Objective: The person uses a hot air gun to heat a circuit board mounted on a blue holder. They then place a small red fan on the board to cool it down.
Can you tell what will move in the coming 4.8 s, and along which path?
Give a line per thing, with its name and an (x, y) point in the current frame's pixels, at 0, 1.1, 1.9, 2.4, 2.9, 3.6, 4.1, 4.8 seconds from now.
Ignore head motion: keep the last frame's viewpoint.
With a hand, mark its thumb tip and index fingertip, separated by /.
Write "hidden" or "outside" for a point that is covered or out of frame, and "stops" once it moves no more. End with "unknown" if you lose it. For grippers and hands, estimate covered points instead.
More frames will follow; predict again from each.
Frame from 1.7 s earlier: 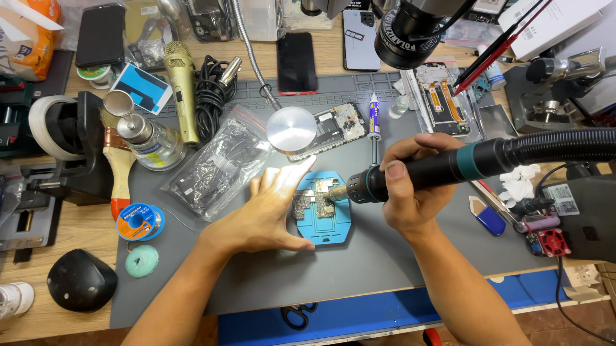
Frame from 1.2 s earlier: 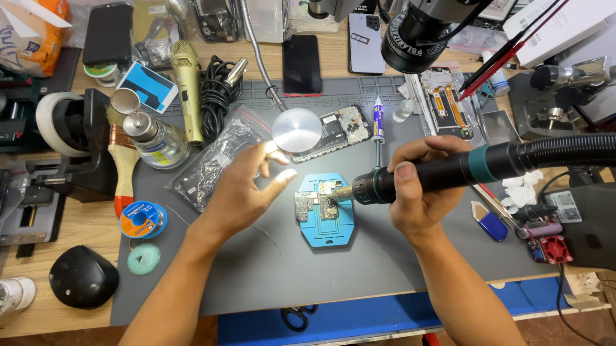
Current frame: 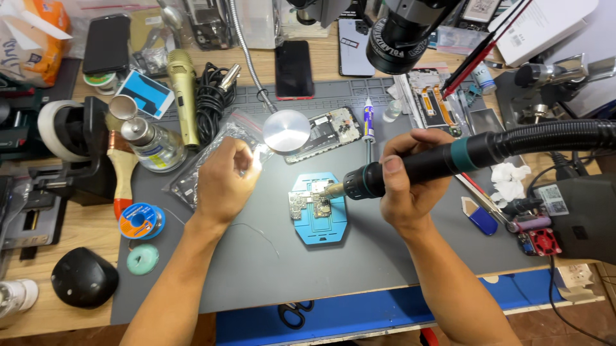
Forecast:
left hand: (255, 153)/(247, 162) (264, 169)/(263, 165) (264, 167)/(265, 164) stops

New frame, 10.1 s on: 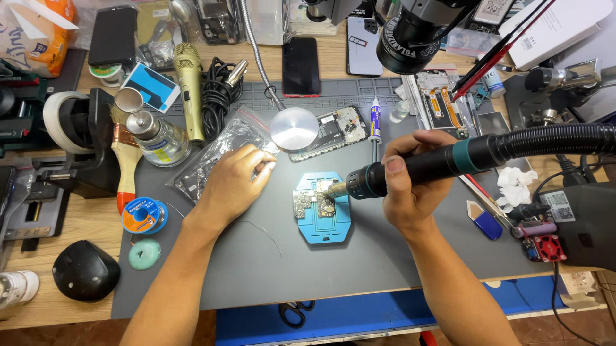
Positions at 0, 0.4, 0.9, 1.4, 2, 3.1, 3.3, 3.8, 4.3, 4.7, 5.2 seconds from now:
left hand: (270, 166)/(273, 162) (270, 166)/(273, 162) (270, 166)/(273, 162) (270, 166)/(272, 163) (270, 166)/(273, 163) (265, 158)/(269, 152) (262, 153)/(265, 147) (246, 144)/(236, 150) (228, 142)/(226, 170) stops

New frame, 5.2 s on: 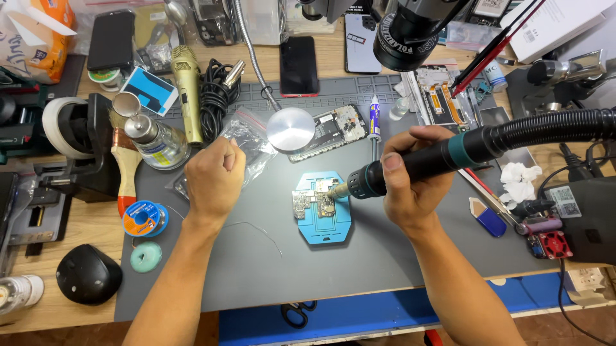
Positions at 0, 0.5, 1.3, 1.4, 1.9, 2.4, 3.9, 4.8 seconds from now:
left hand: (229, 143)/(225, 172) (230, 144)/(226, 174) (231, 144)/(227, 174) (231, 143)/(227, 174) (233, 145)/(230, 175) (236, 146)/(232, 176) (243, 149)/(235, 179) (242, 149)/(233, 179)

